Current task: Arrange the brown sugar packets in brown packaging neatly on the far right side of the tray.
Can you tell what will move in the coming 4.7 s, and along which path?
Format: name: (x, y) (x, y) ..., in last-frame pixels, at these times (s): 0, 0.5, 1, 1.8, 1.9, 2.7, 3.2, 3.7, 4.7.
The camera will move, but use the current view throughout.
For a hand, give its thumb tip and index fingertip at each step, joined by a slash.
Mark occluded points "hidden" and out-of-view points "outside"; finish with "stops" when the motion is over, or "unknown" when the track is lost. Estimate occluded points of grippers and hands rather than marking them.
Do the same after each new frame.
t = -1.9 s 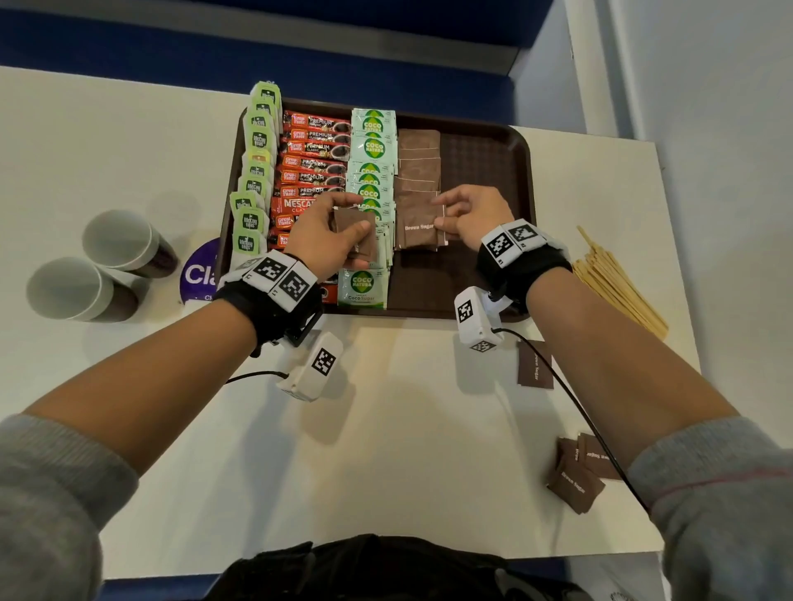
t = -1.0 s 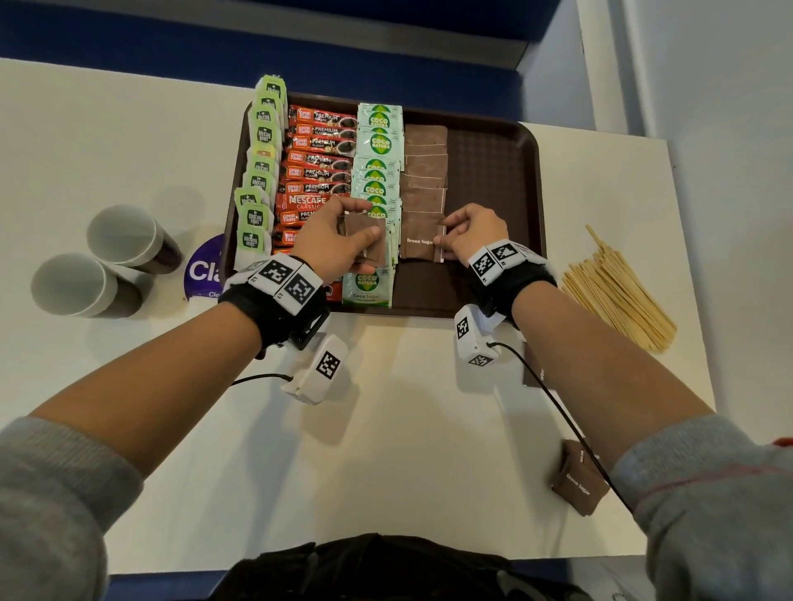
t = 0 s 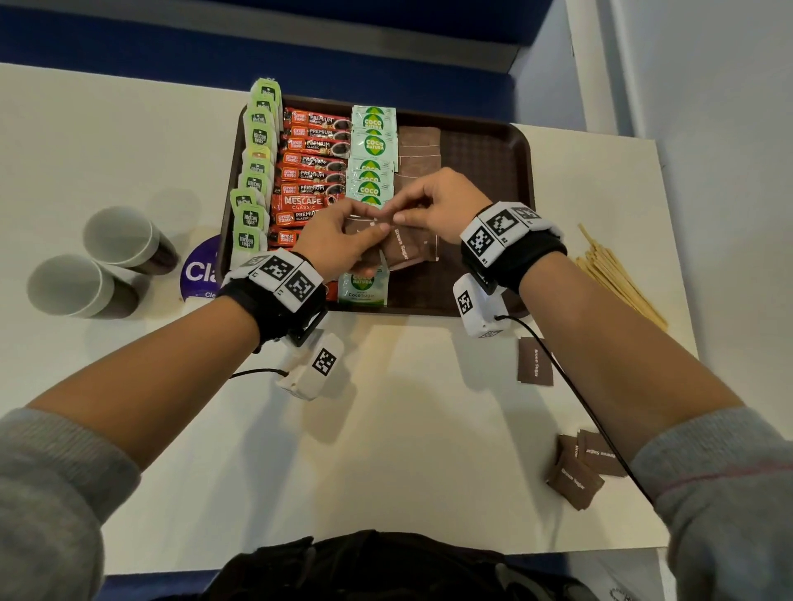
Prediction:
brown sugar packet: (403, 244) (407, 211) (419, 259) (415, 254) (416, 260) (416, 260) hidden hidden hidden
brown sugar packet: (362, 233) (355, 230) (349, 229) (355, 236) (360, 236) (415, 245) (419, 266) stops
left hand: (385, 225)/(380, 218) (373, 222)/(371, 215) (364, 223)/(358, 210) (375, 254)/(361, 206) (379, 259)/(361, 201) (396, 243)/(383, 218) (416, 278)/(420, 264) (413, 298)/(419, 267) (526, 365)/(538, 323)
right hand: (392, 217)/(379, 209) (414, 223)/(427, 205) (424, 251)/(429, 239) (418, 236)/(434, 228) (409, 220)/(424, 219) (422, 244)/(427, 243) (426, 264)/(437, 258) (426, 259)/(440, 253) (557, 343)/(564, 323)

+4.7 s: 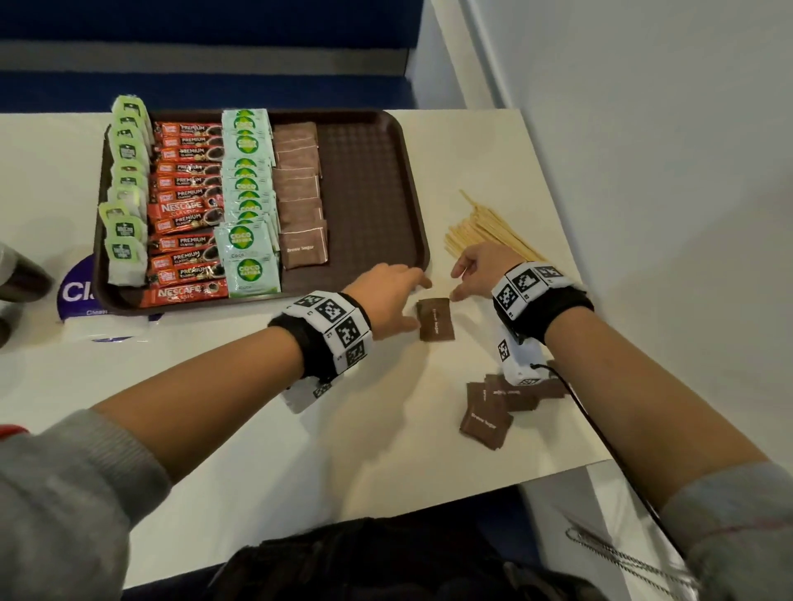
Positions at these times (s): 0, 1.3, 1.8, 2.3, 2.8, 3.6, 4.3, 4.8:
brown sugar packet: (435, 320) (500, 374) (504, 365) (461, 297) (351, 249) (277, 213) (317, 236) (307, 254)
bunch of brown sugar packets: (496, 408) (489, 418) (485, 418) (432, 336) (335, 281) (250, 247) (217, 233) (219, 233)
left hand: (419, 321)/(426, 281) (489, 432)/(476, 377) (483, 426)/(469, 395) (433, 337)/(436, 317) (365, 294)/(343, 261) (268, 242)/(250, 225) (237, 230)/(216, 208) (239, 229)/(217, 207)
right hand: (448, 297)/(454, 279) (505, 404)/(510, 365) (509, 390)/(513, 356) (448, 324)/(453, 298) (344, 258)/(344, 250) (267, 229)/(279, 230) (323, 228)/(327, 226) (320, 252)/(324, 247)

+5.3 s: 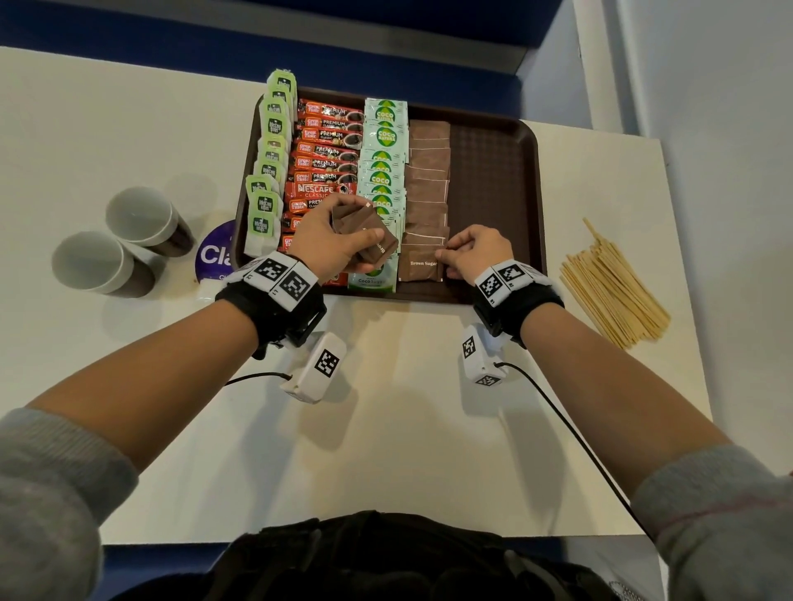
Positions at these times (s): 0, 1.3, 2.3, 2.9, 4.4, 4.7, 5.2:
bunch of brown sugar packets: (363, 230) (371, 231) (364, 230) (372, 230) (389, 122) stops
brown sugar packet: hidden (417, 204) (424, 272) stops
brown sugar packet: hidden hidden hidden hidden (443, 101) (433, 122) (431, 126)
left hand: (381, 231)/(371, 206) (390, 221)/(381, 205) (378, 222)/(369, 201) (392, 228)/(379, 204) (399, 116)/(392, 94) (399, 116)/(392, 92) (399, 122)/(391, 100)
right hand: (435, 251)/(448, 248) (408, 212)/(411, 201) (432, 271)/(436, 261) (399, 234)/(410, 238) (448, 109)/(456, 106) (438, 125)/(447, 119) (437, 129)/(447, 122)

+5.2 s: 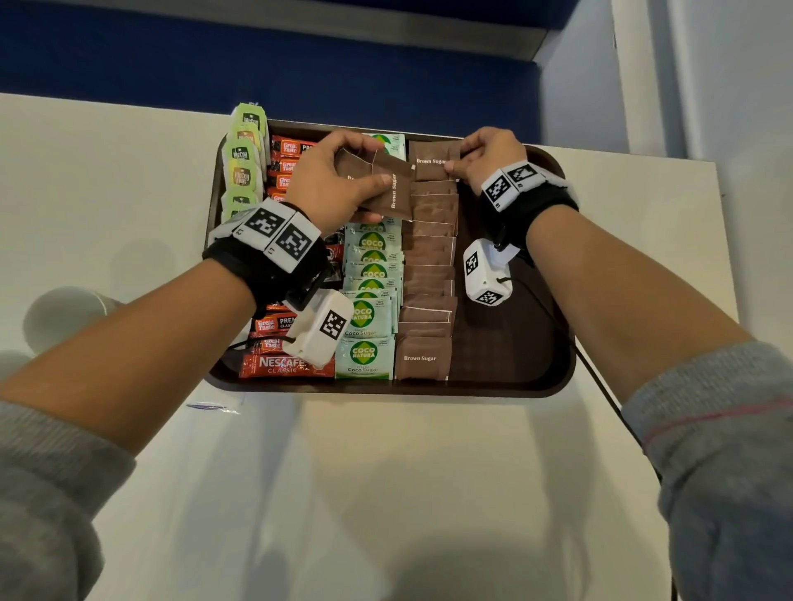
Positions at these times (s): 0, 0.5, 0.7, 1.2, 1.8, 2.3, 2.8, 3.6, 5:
bunch of brown sugar packets: (377, 181) (379, 187) (369, 183) (366, 177) (360, 184) (364, 186) (374, 191) (366, 178) (373, 189)
brown sugar packet: hidden (406, 198) (410, 202) (420, 154) (432, 169) (434, 174) hidden hidden hidden
left hand: (392, 176)/(381, 149) (403, 184)/(384, 152) (404, 182)/(382, 152) (396, 174)/(381, 147) (384, 182)/(369, 153) (389, 184)/(374, 156) (415, 206)/(381, 161) (391, 182)/(377, 156) (404, 200)/(380, 163)
right hand: (442, 164)/(454, 153) (403, 146)/(413, 161) (403, 178)/(413, 172) (433, 152)/(436, 140) (442, 166)/(448, 161) (447, 161)/(466, 148) (391, 189)/(398, 190) (435, 167)/(432, 152) (403, 162)/(410, 171)

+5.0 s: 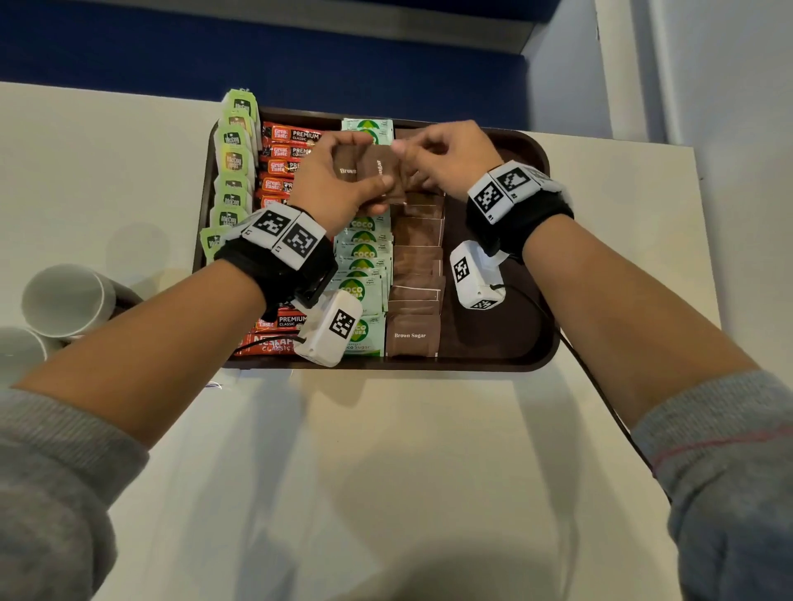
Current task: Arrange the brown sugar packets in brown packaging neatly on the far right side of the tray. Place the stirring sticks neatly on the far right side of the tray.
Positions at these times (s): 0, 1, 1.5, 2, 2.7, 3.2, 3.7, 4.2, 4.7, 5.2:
brown sugar packet: (382, 171) (421, 161) (419, 180) (419, 181) hidden hidden hidden hidden hidden hidden
brown sugar packet: (347, 166) (349, 164) (353, 168) (360, 172) (395, 179) (420, 193) stops
left hand: (392, 181)/(369, 145) (370, 167)/(361, 155) (373, 171)/(359, 158) (380, 184)/(363, 161) (379, 158)/(376, 157) (403, 185)/(399, 161) (418, 227)/(410, 199) (429, 219)/(423, 186) (579, 324)/(565, 290) (617, 368)/(586, 318)
right hand: (390, 144)/(398, 154) (439, 150)/(444, 151) (434, 173)/(439, 170) (421, 150)/(433, 146) (405, 173)/(396, 155) (432, 181)/(424, 172) (433, 190)/(433, 179) (449, 183)/(458, 172) (613, 254)/(632, 234) (588, 374)/(662, 297)

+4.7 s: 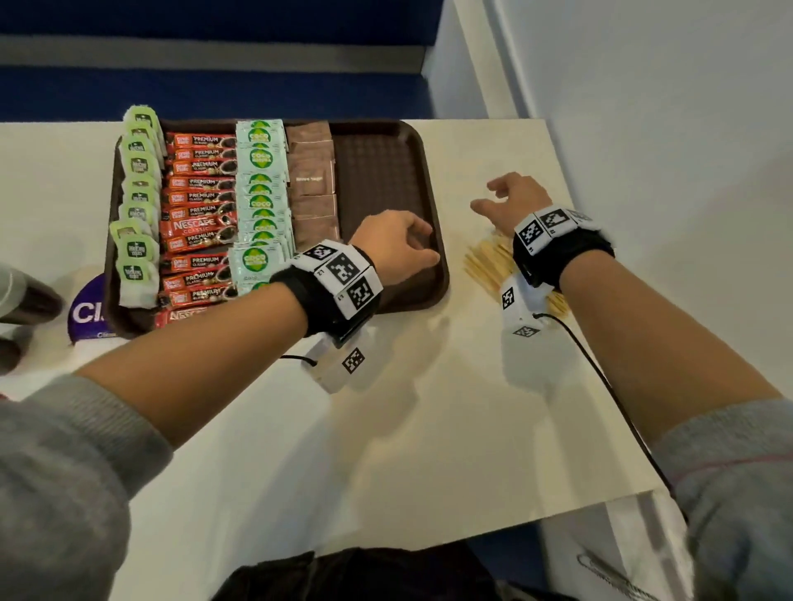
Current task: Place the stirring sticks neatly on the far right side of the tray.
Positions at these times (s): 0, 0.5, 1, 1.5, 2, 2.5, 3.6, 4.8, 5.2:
bundle of wooden stirring sticks: (498, 266) (513, 265) (502, 273) (500, 273) (505, 273) (511, 259) (390, 231) (316, 253) (331, 218)
left hand: (441, 248)/(432, 227) (497, 293)/(472, 261) (503, 283)/(486, 268) (493, 289)/(493, 285) (505, 286)/(506, 286) (534, 249)/(495, 267) (395, 201)/(395, 203) (347, 234)/(349, 237) (350, 183)/(348, 195)
right hand: (473, 199)/(490, 183) (485, 310)/(534, 236) (495, 291)/(503, 274) (499, 292)/(511, 292) (500, 292)/(500, 284) (495, 264)/(494, 265) (399, 305)/(410, 291) (311, 187)/(296, 169) (328, 248)/(353, 202)

